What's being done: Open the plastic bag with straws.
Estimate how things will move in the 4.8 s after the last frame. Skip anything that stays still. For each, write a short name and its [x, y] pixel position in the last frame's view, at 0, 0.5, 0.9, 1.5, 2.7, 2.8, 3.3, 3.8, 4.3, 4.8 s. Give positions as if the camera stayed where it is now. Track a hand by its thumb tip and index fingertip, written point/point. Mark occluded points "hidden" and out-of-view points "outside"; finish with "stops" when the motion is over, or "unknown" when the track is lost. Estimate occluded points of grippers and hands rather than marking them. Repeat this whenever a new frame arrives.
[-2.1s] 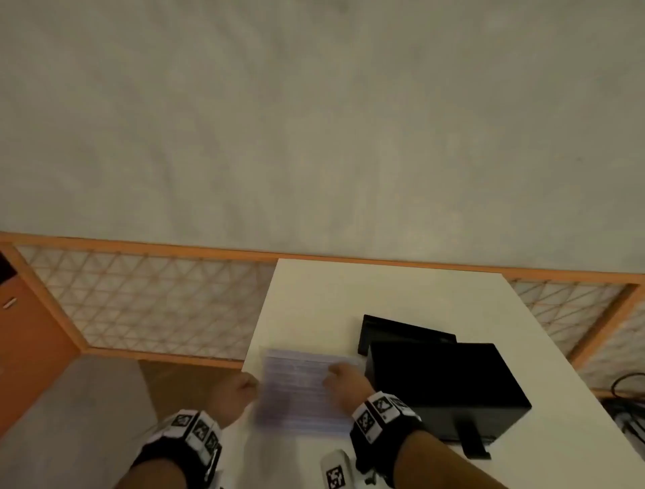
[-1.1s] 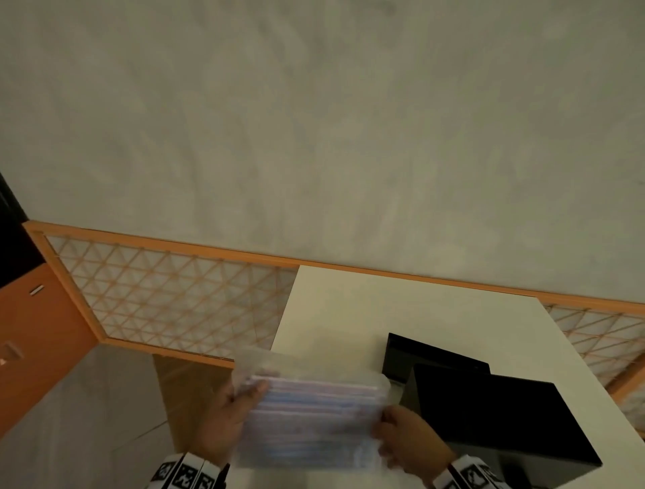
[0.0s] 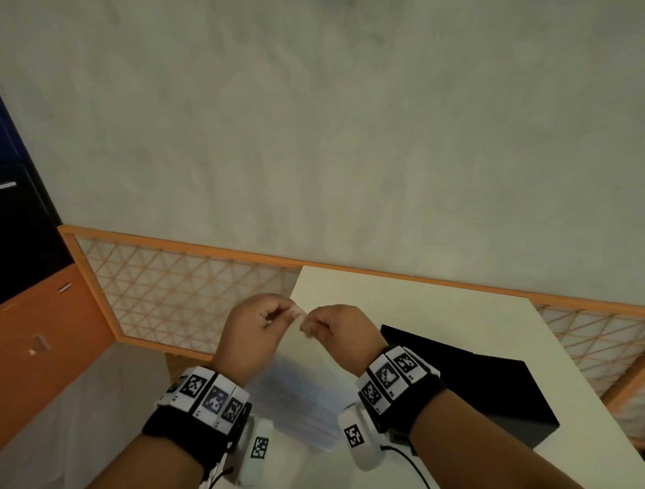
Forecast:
clear plastic bag: [300, 388] [304, 366] [305, 359] [302, 377] [315, 377] [321, 383] [325, 369] [317, 362] [308, 378] [310, 344]
bunch of pink and blue straws: [298, 401] [299, 386] [295, 382] [282, 385] [307, 386] [315, 393] [320, 382] [312, 379] [302, 396] [310, 354]
left hand: [301, 307]/[303, 318] [276, 288]/[282, 294] [251, 278]/[258, 282] [289, 298]/[297, 299] [297, 304]/[301, 310] [288, 300]/[289, 303] [313, 332]/[313, 330] [315, 333]/[308, 329] [268, 326]/[263, 330] [251, 324]/[255, 328]
right hand: [302, 320]/[305, 331] [335, 334]/[342, 347] [364, 356]/[377, 373] [329, 327]/[330, 311] [312, 310]/[319, 319] [321, 328]/[324, 334] [352, 337]/[350, 330] [325, 326]/[331, 329] [355, 366]/[358, 371] [376, 318]/[375, 320]

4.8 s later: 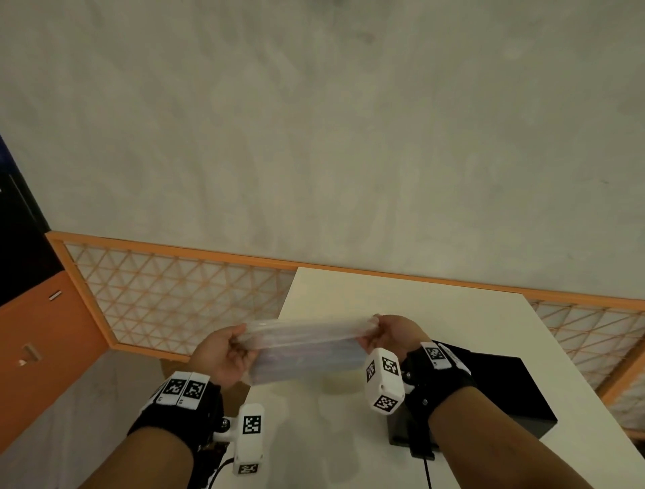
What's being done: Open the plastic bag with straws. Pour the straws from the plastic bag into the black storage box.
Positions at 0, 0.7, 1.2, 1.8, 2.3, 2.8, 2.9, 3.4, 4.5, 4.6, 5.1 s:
clear plastic bag: [306, 348] [376, 312] [474, 313] [470, 334] [465, 331] [466, 330] [466, 330] [466, 325] [474, 330] [477, 332] [481, 335]
bunch of pink and blue straws: [306, 358] [376, 304] [475, 307] [470, 330] [465, 327] [466, 326] [467, 326] [466, 323] [474, 326] [478, 327] [481, 336]
left hand: [245, 329]/[249, 333] [331, 278]/[341, 274] [424, 309]/[427, 313] [429, 347]/[422, 324] [429, 345]/[429, 321] [426, 346]/[426, 320] [422, 353]/[414, 321] [410, 343]/[413, 325] [449, 325]/[428, 308] [449, 322]/[435, 307] [450, 335]/[438, 313]
right hand: [372, 319]/[371, 322] [427, 307]/[417, 336] [529, 313]/[517, 314] [528, 325]/[515, 315] [513, 326]/[514, 322] [514, 324]/[516, 323] [516, 325]/[518, 325] [521, 322]/[521, 316] [525, 325]/[521, 318] [524, 328]/[523, 309] [530, 315]/[523, 311]

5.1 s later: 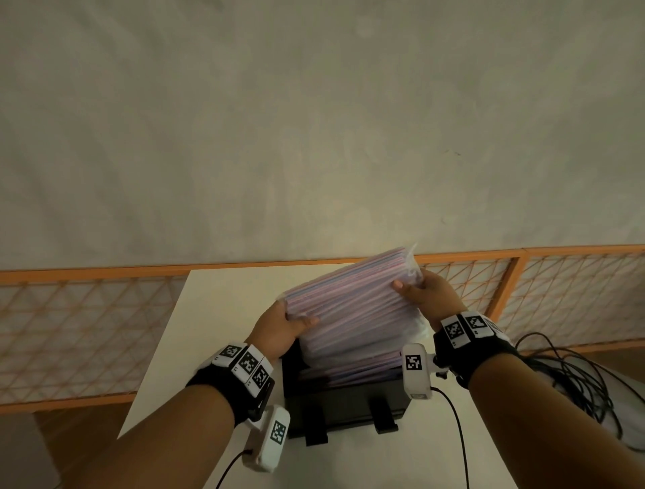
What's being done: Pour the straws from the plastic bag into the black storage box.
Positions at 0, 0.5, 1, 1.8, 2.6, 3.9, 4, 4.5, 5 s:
bunch of pink and blue straws: [354, 311] [351, 314] [355, 313] [364, 314] [364, 320] [358, 321] stops
left hand: [324, 317]/[314, 296] [308, 320]/[302, 301] [311, 331]/[309, 303] [323, 346]/[320, 323] [322, 353]/[316, 332] [321, 332]/[312, 314] [323, 332]/[316, 316] [334, 323]/[325, 314] [316, 325]/[312, 327]
right hand: [390, 282]/[390, 279] [384, 285]/[384, 278] [395, 272]/[396, 281] [402, 278]/[408, 284] [396, 304]/[409, 297] [387, 306]/[397, 300] [390, 304]/[401, 301] [389, 298]/[399, 299] [391, 340]/[393, 309]

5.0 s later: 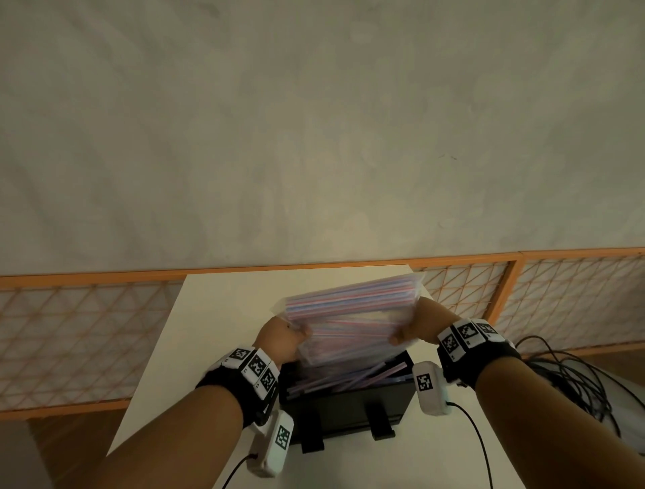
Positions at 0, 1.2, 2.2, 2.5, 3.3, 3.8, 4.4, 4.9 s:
clear plastic bag: [351, 321] [357, 323] [359, 311] [362, 312] [359, 315] stops
bunch of pink and blue straws: [351, 329] [356, 333] [356, 336] [359, 337] [355, 338] [354, 351] stops
left hand: [312, 330]/[308, 332] [328, 318]/[323, 302] [310, 294]/[306, 307] [316, 291]/[319, 290] [306, 289]/[312, 295] [304, 291]/[306, 306] [310, 289]/[317, 300] [302, 281]/[312, 294]
right hand: [387, 345]/[389, 314] [392, 311]/[396, 309] [390, 277]/[395, 267] [394, 269]/[400, 266] [393, 279]/[391, 267] [397, 258]/[401, 276] [388, 275]/[392, 276] [394, 267]/[399, 276]

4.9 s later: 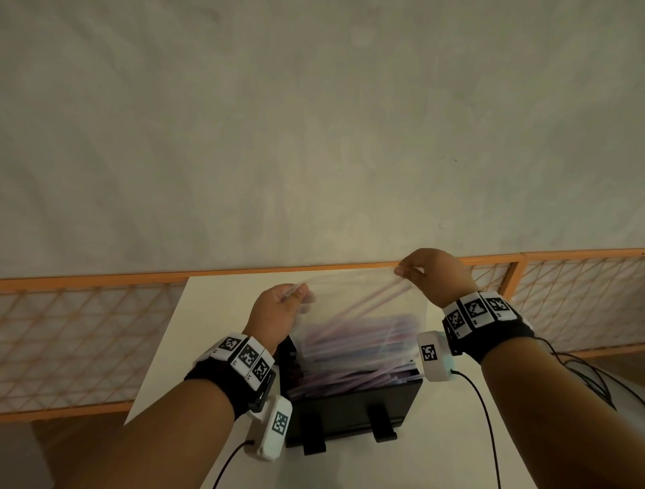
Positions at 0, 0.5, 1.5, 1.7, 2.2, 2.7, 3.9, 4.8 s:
clear plastic bag: [358, 318] [359, 316] [347, 306] [346, 304] [346, 301] [346, 298] [341, 294] [341, 299]
left hand: [303, 283]/[313, 296] [317, 285]/[314, 286] [301, 337]/[303, 341] [298, 332]/[301, 339] [308, 310]/[306, 315] [307, 341]/[303, 331] [305, 340]/[295, 337] [287, 343]/[285, 339]
right hand: [395, 269]/[400, 277] [396, 272]/[395, 273] [395, 303]/[398, 300] [392, 300]/[396, 297] [393, 302]/[404, 301] [401, 295]/[416, 291] [389, 297]/[395, 300] [392, 300]/[397, 295]

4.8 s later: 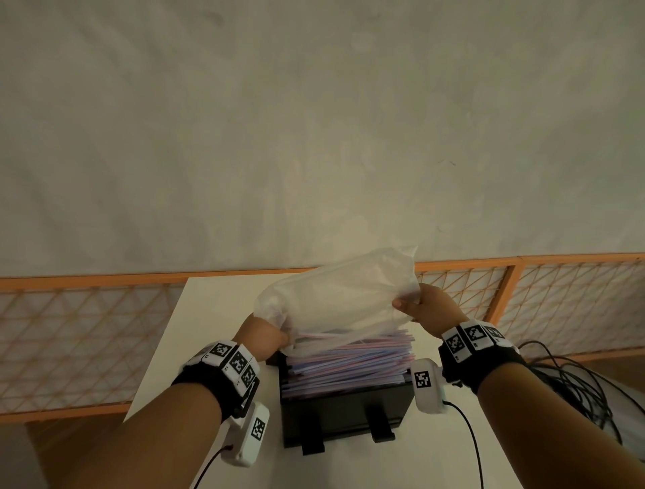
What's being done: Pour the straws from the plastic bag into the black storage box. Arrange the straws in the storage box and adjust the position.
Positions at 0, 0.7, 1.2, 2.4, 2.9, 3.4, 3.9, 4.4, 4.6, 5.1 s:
clear plastic bag: [341, 300] [293, 277] hidden hidden hidden hidden hidden hidden hidden hidden
bunch of pink and blue straws: [349, 365] [349, 365] [334, 359] [353, 357] [354, 353] [346, 361] [351, 358] [354, 360] stops
left hand: [287, 344]/[285, 340] [232, 310]/[235, 316] unknown
right hand: [391, 301]/[396, 296] [379, 281]/[381, 299] [346, 364]/[349, 360] [365, 411]/[356, 398] [340, 422]/[333, 378] [348, 400]/[340, 371] [350, 430]/[343, 402] [341, 409]/[333, 391] [344, 413]/[337, 397] [333, 401]/[319, 387]

